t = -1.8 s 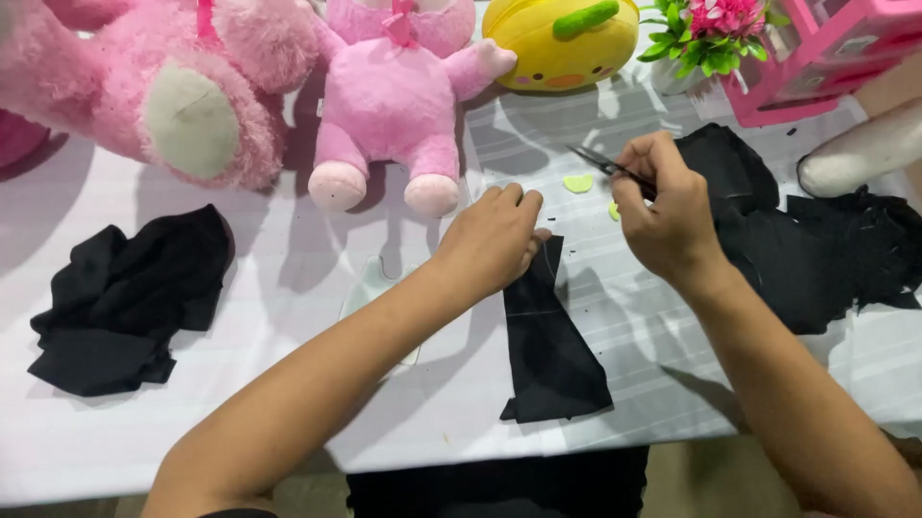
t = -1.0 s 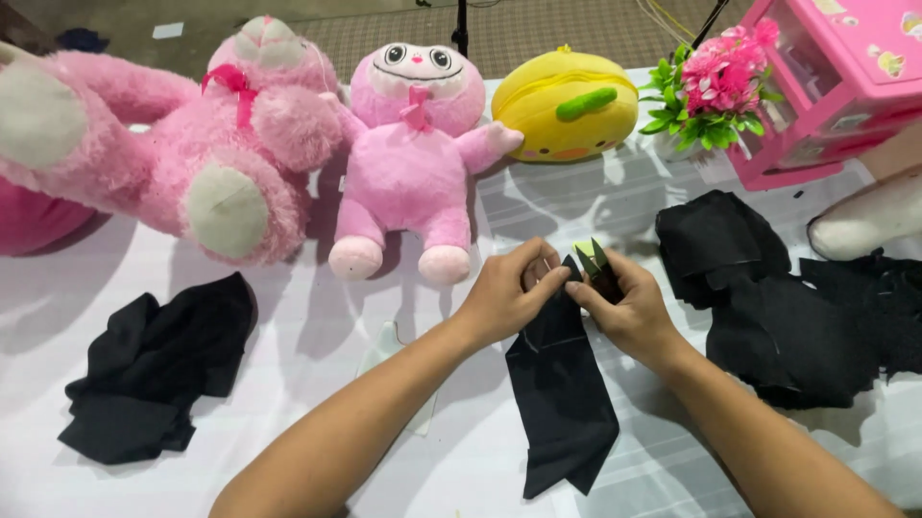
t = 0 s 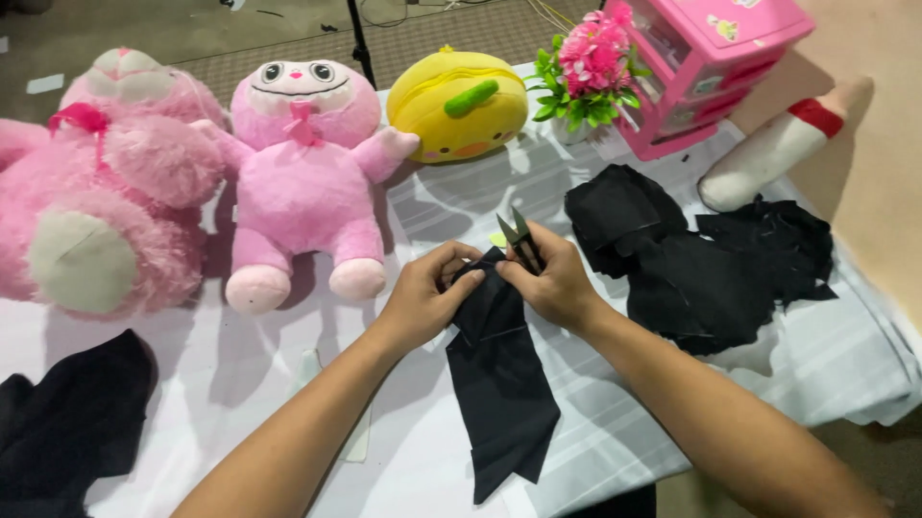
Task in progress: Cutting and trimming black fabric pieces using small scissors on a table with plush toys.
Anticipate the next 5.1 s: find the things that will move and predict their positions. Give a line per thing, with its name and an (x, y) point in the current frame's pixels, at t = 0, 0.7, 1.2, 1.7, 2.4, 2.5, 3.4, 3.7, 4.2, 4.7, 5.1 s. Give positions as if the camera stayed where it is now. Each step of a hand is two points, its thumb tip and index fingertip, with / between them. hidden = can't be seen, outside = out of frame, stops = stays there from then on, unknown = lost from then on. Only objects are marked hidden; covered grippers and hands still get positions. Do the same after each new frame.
small black thread snips: (523, 243) (522, 236) (524, 236) (529, 235) (521, 242) (525, 234) (521, 250) (516, 256) (517, 256) (506, 255) (511, 275)
left hand: (477, 273)/(479, 262) (478, 271)/(483, 268) (482, 276)/(480, 273) (478, 273)/(474, 276) (477, 274)/(477, 274) (481, 277)/(472, 275) (473, 272)/(466, 265) (458, 271)/(460, 236) (451, 269)/(486, 264) (463, 272)/(474, 252) (469, 276)/(473, 248)
right hand: (501, 264)/(509, 261) (503, 262)/(507, 261) (500, 267)/(507, 258) (501, 257)/(511, 254) (496, 274)/(505, 259) (497, 263)/(507, 256) (496, 287)/(509, 271) (492, 289)/(505, 278) (494, 284)/(504, 279) (508, 261)/(488, 273) (500, 255)/(507, 294)

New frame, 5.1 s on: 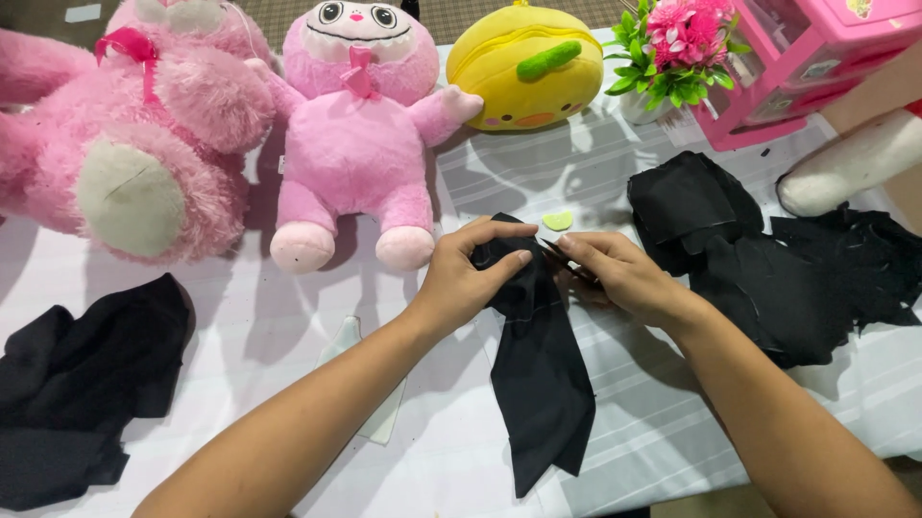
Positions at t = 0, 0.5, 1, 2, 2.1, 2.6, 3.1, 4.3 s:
left hand: (525, 256)/(533, 226) (531, 260)/(537, 224) (531, 261)/(536, 223) (533, 264)/(538, 223) (533, 264)/(538, 224) (534, 265)/(539, 224) (534, 265)/(541, 226) (512, 236)/(540, 230)
right hand: (559, 236)/(561, 280) (554, 242)/(550, 278) (554, 245)/(544, 271) (555, 247)/(540, 259) (555, 247)/(538, 257) (551, 250)/(537, 259) (549, 249)/(538, 256) (550, 260)/(543, 256)

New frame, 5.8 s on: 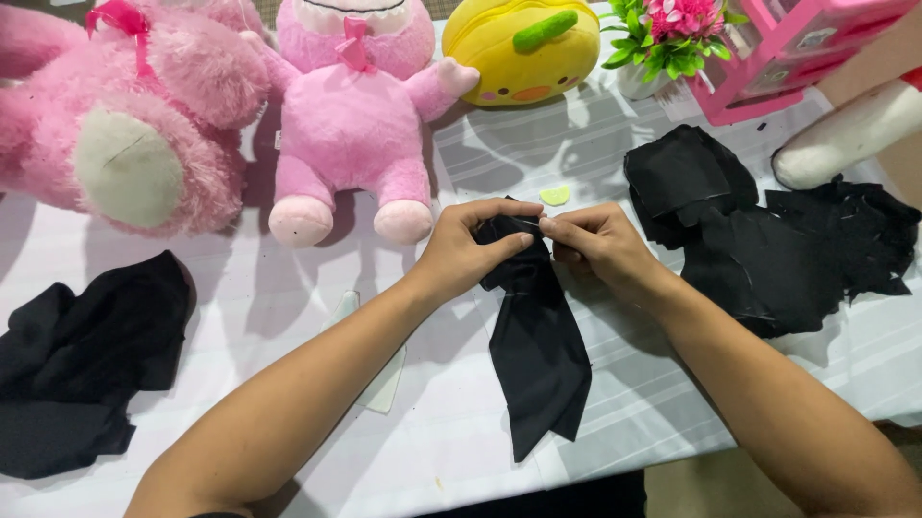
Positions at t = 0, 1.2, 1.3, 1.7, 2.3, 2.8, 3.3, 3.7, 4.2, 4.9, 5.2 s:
small black thread snips: (550, 230) (548, 229) (549, 228) (548, 227) (555, 231) (551, 230) (598, 203) (576, 232) (579, 229) (576, 214) (576, 220)
left hand: (531, 235)/(541, 201) (533, 238)/(543, 202) (532, 237)/(543, 201) (533, 239)/(545, 202) (529, 233)/(544, 202) (516, 218)/(541, 201) (514, 216)/(531, 195) (515, 232)/(515, 227) (511, 225)/(535, 225) (525, 229)/(540, 208) (523, 229)/(537, 203)
right hand: (543, 217)/(566, 258) (542, 218)/(572, 260) (544, 218)/(568, 256) (542, 219)/(563, 256) (547, 218)/(568, 248) (545, 220)/(559, 257) (564, 196)/(577, 223) (542, 228)/(540, 231) (550, 226)/(545, 221) (582, 200)/(551, 210) (578, 208)/(557, 217)

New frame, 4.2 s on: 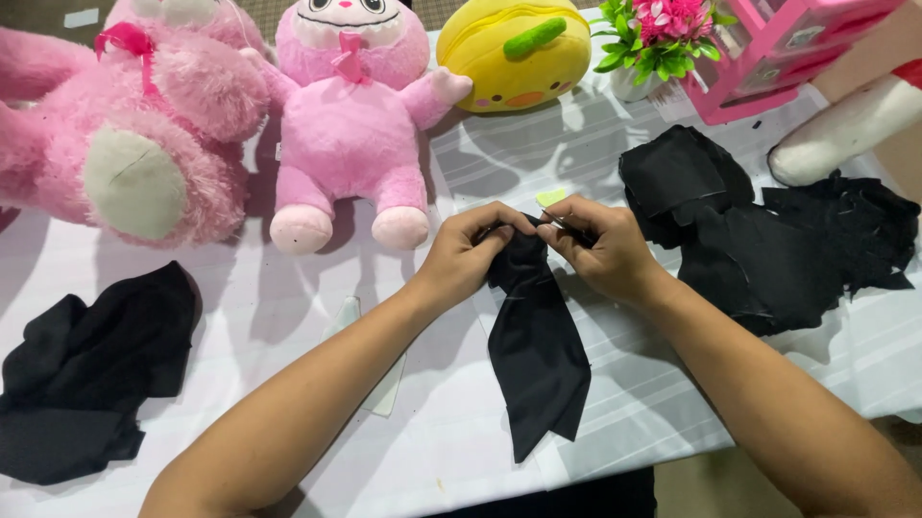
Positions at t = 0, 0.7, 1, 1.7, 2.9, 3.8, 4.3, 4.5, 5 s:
small black thread snips: (575, 230) (571, 216) (571, 221) (562, 232) (558, 237) (561, 242) stops
left hand: (507, 228)/(530, 228) (520, 231)/(534, 210) (519, 231)/(531, 205) (508, 230)/(527, 217) (516, 237)/(526, 212) (526, 239)/(529, 208) stops
right hand: (546, 228)/(541, 223) (575, 202)/(546, 212) (572, 209)/(552, 219) (565, 224)/(553, 243) (557, 230)/(545, 246) (548, 228)/(542, 248) stops

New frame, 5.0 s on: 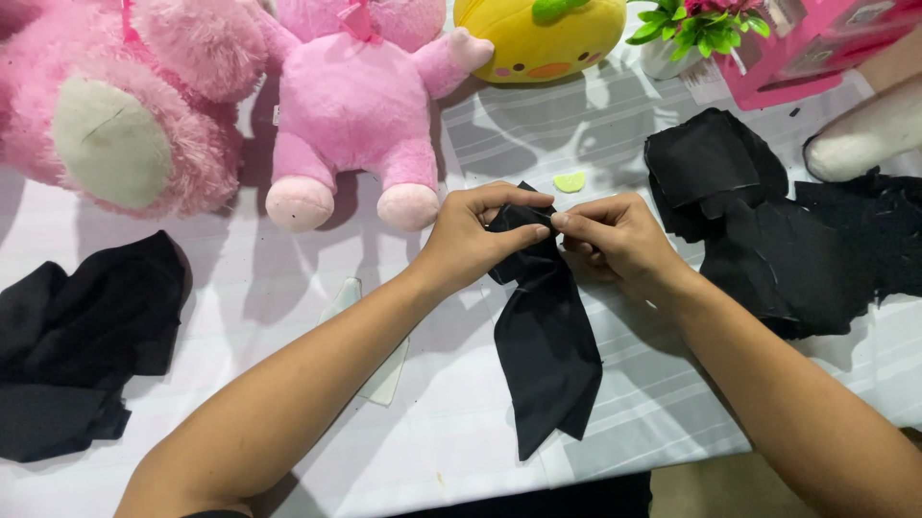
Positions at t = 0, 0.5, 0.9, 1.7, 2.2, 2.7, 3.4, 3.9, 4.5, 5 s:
left hand: (544, 232)/(550, 195) (547, 235)/(554, 197) (545, 237)/(554, 198) (537, 217)/(552, 191) (533, 217)/(547, 190) (542, 232)/(555, 198) (541, 229)/(559, 200) (539, 234)/(555, 201) stops
right hand: (558, 219)/(555, 241) (554, 219)/(548, 240) (556, 223)/(552, 245) (556, 221)/(556, 242) (562, 214)/(555, 232) (561, 223)/(558, 239) (561, 225)/(561, 245) (561, 228)/(562, 246) (556, 231)/(571, 255) (556, 231)/(574, 257)

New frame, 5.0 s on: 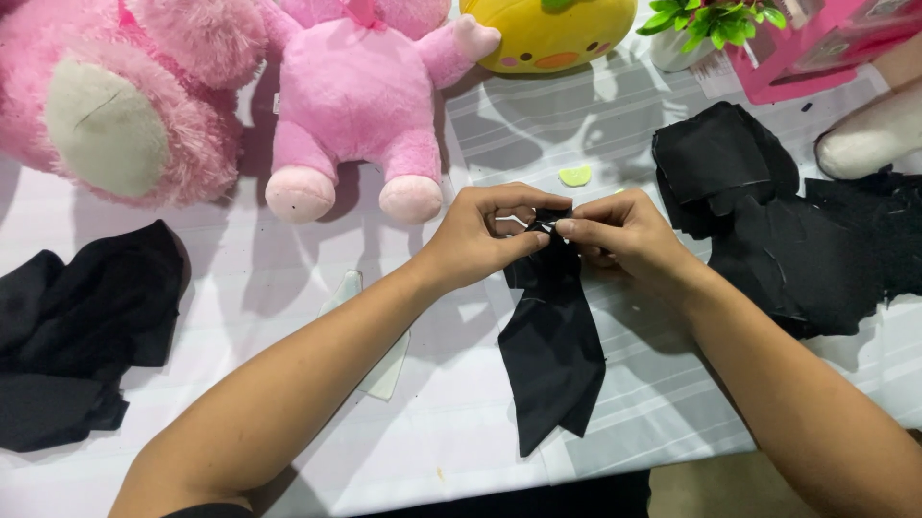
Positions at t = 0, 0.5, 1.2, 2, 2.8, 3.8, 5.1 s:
small black thread snips: (563, 230) (588, 226) (605, 212) (593, 230) (594, 222) (600, 211) (587, 220)
left hand: (543, 236)/(563, 196) (542, 231)/(561, 181) (552, 252)/(551, 162) (550, 247)/(551, 156) (554, 231)/(555, 215) (540, 218)/(546, 202) (543, 209)/(553, 183)
right hand: (562, 226)/(580, 253) (576, 236)/(584, 255) (562, 210)/(562, 205) (568, 233)/(555, 235) (568, 226)/(553, 231) (565, 223)/(563, 217) (582, 203)/(582, 246)

